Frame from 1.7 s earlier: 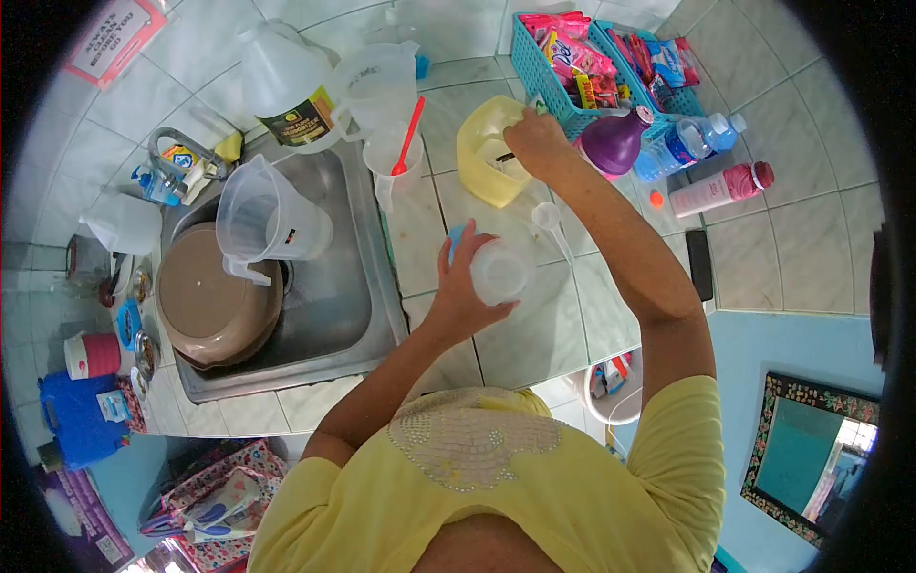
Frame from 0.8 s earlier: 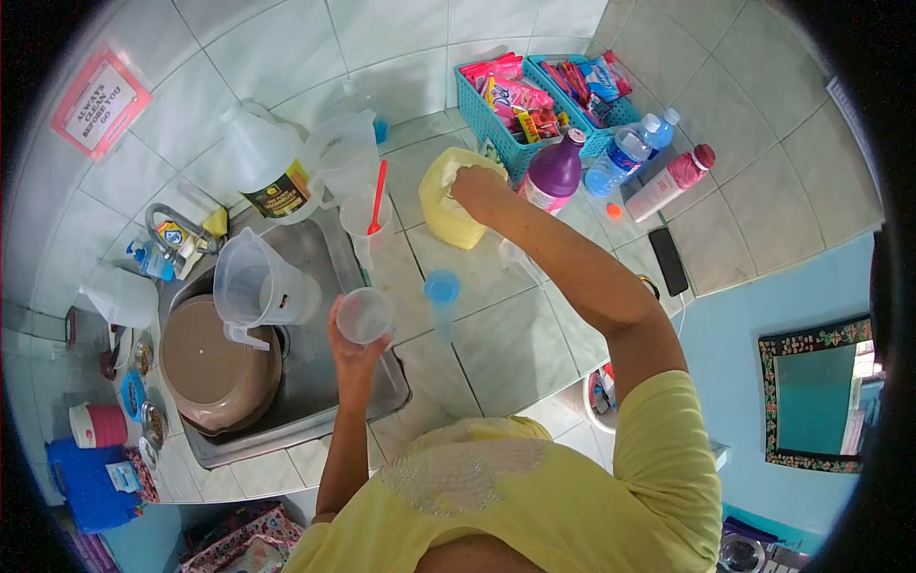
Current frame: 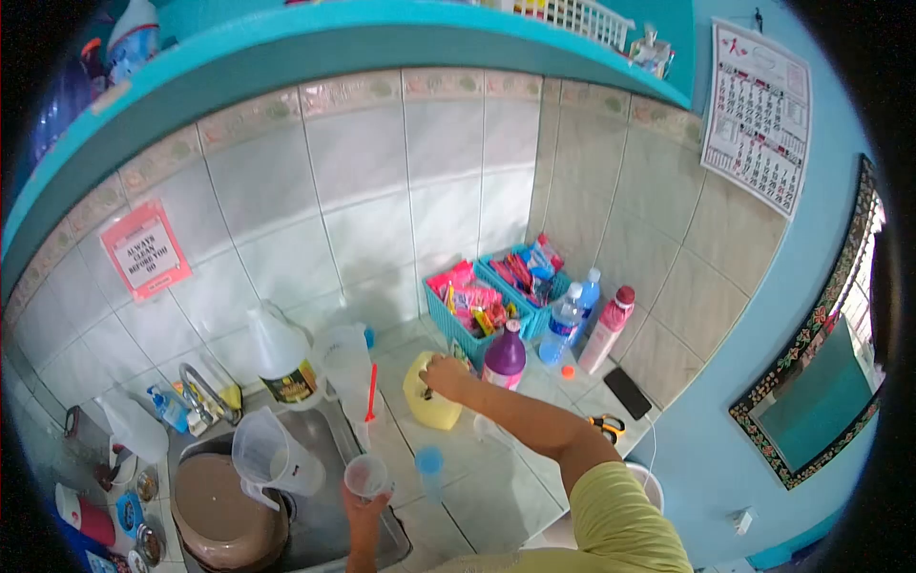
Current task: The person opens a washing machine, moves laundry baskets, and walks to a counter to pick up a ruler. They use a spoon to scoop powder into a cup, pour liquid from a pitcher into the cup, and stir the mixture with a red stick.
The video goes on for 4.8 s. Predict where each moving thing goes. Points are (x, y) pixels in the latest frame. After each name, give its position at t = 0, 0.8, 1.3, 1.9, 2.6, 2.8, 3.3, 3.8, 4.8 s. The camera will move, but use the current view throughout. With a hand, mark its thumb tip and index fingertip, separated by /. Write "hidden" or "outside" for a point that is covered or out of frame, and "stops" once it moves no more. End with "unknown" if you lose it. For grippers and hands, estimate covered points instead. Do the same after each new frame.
small clear plastic cup: (366, 477) (356, 496) (355, 504) (358, 497) (360, 499) (368, 496) (377, 494) (374, 493) (418, 415)
black-handled measuring spoon: (428, 393) hidden hidden (441, 396) (433, 386) (438, 385) (456, 382) stops
left hand: (387, 492)/(360, 470) (375, 515)/(348, 496) (372, 521)/(346, 497) (376, 512)/(349, 489) (378, 513)/(351, 491) (386, 512)/(359, 489) (396, 511)/(370, 484) (391, 512)/(365, 485) (430, 435)/(409, 407)
right hand: (434, 380)/(433, 377) (436, 395)/(435, 390) (440, 379)/(442, 373) (436, 385)/(437, 382) (441, 374)/(440, 371) (450, 379)/(454, 381) (480, 386)/(484, 392) stops

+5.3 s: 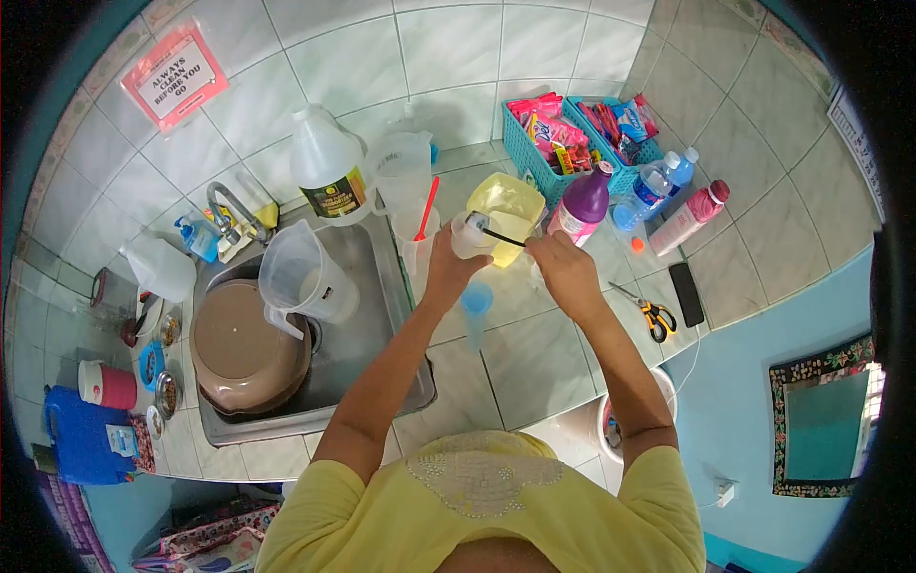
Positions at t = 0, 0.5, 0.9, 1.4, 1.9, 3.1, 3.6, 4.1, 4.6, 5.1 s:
small clear plastic cup: (472, 235) (458, 250) (447, 262) (449, 267) (453, 272) (447, 254) (443, 291) (446, 303) stops
black-handled measuring spoon: (499, 236) (516, 203) (508, 209) (499, 216) (519, 216) (472, 252) (502, 222) stops
left hand: (490, 260)/(470, 223) (471, 275)/(452, 239) (463, 285)/(439, 250) (463, 290)/(442, 256) (468, 295)/(446, 259) (466, 276)/(440, 240) (457, 311)/(429, 280) (426, 330)/(400, 301) (269, 307)/(282, 294) (271, 300)/(277, 279)
right hand: (540, 259)/(535, 246) (545, 203)/(546, 199) (502, 224)/(502, 223) (506, 208)/(512, 207) (553, 218)/(553, 226) (514, 277)/(503, 262) (533, 217)/(533, 206) unknown

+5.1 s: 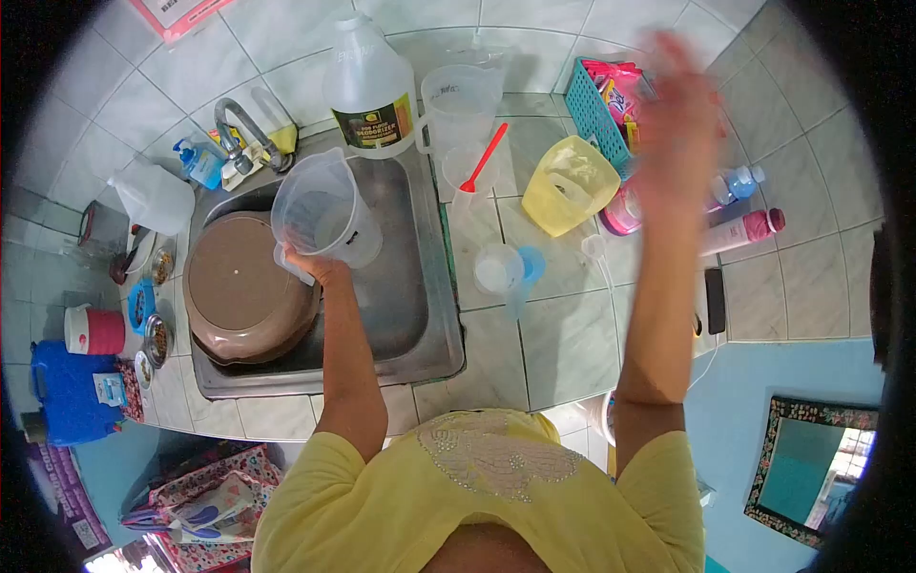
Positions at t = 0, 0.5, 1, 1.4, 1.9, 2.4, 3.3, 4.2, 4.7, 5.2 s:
clear plastic pitcher: (323, 212) (348, 227) (365, 243) (379, 253) (400, 259) (405, 261) (409, 261) (415, 259) stops
red plastic stirring spoon: (485, 158) (479, 157) (498, 166) (544, 192) (565, 256) (529, 270) (521, 268) (530, 265) stops
left hand: (285, 242)/(293, 217) (286, 239)/(299, 214) (305, 242)/(309, 225) (313, 247)/(322, 227) (360, 243)/(356, 223) (386, 245)/(372, 221) (400, 245)/(381, 217) (410, 242)/(390, 213) stops
right hand: (682, 87)/(674, 49) (483, 137)/(489, 134) (499, 159)/(507, 153) (593, 182)/(588, 182) (605, 249)/(596, 249) (537, 272)/(541, 265) (534, 266)/(532, 261) (538, 265)/(536, 255) (538, 259)/(536, 252) (541, 253)/(539, 248)

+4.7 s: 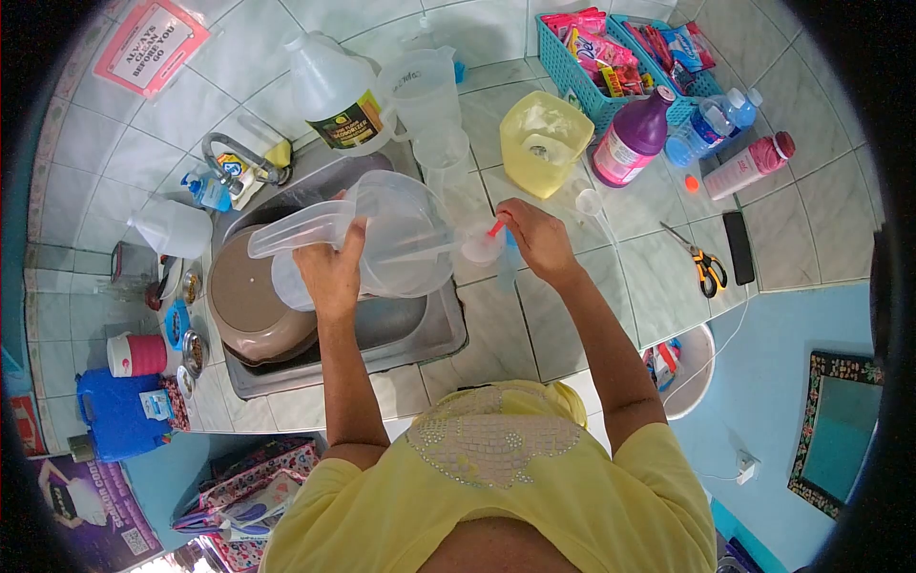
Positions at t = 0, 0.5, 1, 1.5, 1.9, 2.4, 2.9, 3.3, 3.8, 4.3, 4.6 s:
clear plastic pitcher: (374, 239) (374, 239) (375, 239) (352, 227) (337, 232) stops
red plastic stirring spoon: (498, 225) (496, 223) (484, 233) (488, 238) (491, 236) (494, 219) (475, 228) (485, 230) (483, 223) stops
left hand: (360, 224)/(344, 202) (359, 225)/(345, 202) (355, 223)/(340, 204) (291, 238)/(308, 214) (287, 257)/(298, 235) (286, 266)/(312, 246) stops
right hand: (505, 220)/(504, 214) (505, 214)/(504, 210) (494, 224)/(493, 218) (495, 228)/(491, 224) (497, 228)/(493, 226) (502, 211)/(503, 208) (484, 213)/(484, 210) (485, 216)/(484, 215) unknown

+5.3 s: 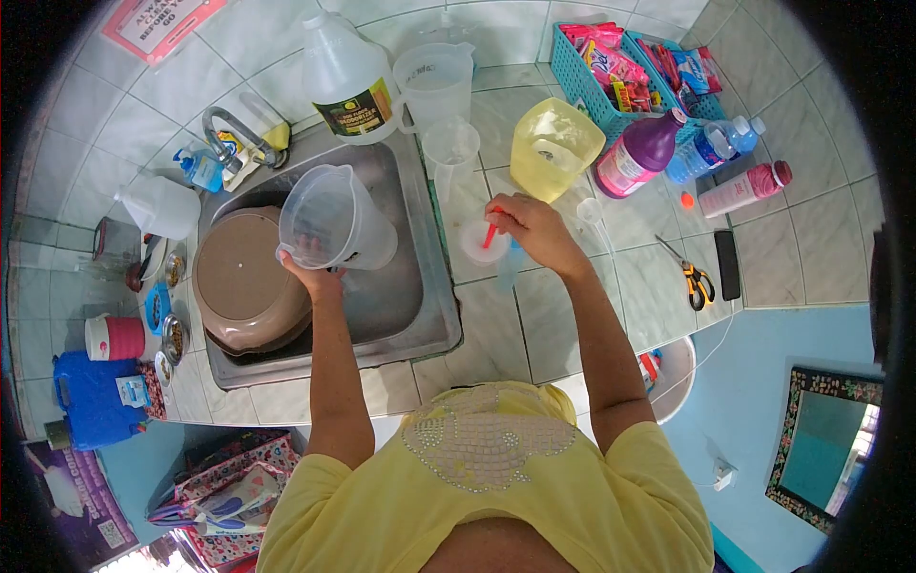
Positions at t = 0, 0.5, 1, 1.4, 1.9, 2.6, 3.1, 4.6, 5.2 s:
red plastic stirring spoon: (491, 232) (487, 221) (496, 220) (484, 227) (494, 222) (484, 228) (502, 228) (457, 233) (457, 233)
left hand: (280, 253)/(302, 235) (280, 252)/(304, 234) (280, 251)/(304, 234) (282, 268)/(306, 249) (256, 375)/(106, 325) (218, 451)/(85, 420) (404, 187)/(360, 115) (412, 114)/(398, 117) (412, 115)/(414, 130)
right hand: (495, 216)/(495, 211) (496, 209)/(496, 203) (498, 208)/(499, 204) (495, 212)/(494, 207) (498, 211)/(499, 206) (493, 219)/(492, 214) (506, 212)/(509, 208) (606, 252)/(602, 258) (614, 263)/(604, 263)

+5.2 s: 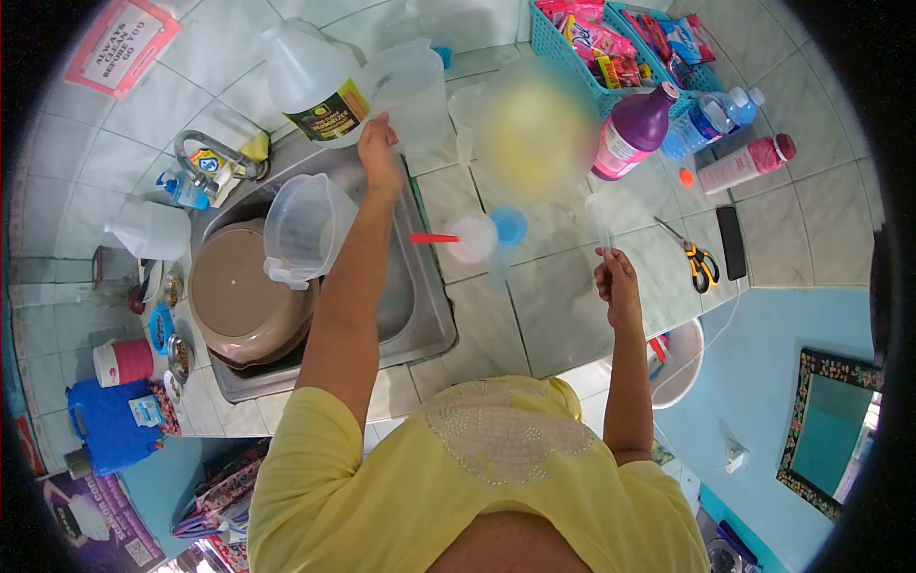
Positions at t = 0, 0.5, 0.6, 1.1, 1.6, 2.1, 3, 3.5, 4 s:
translucent measuring pitcher with black writing: (405, 95) (367, 122) (334, 122) (253, 274) (356, 314) (392, 303) (406, 293) (405, 291) (395, 286)
small clear long-handled scoop: (598, 216) (602, 220) (595, 221) (460, 269) (489, 230) (481, 245) stops
left hand: (383, 115)/(387, 130) (310, 147)/(313, 171) (268, 157)/(274, 175) (169, 329)/(174, 294) (288, 336)/(300, 344) (337, 312)/(331, 340) (362, 293)/(347, 319) (361, 290)/(346, 319) (341, 289)/(333, 315)
right hand: (609, 252)/(599, 252) (615, 261)/(603, 263) (612, 263)/(599, 264) (514, 286)/(506, 295) (531, 266)/(521, 273) (520, 281)/(511, 286) stops

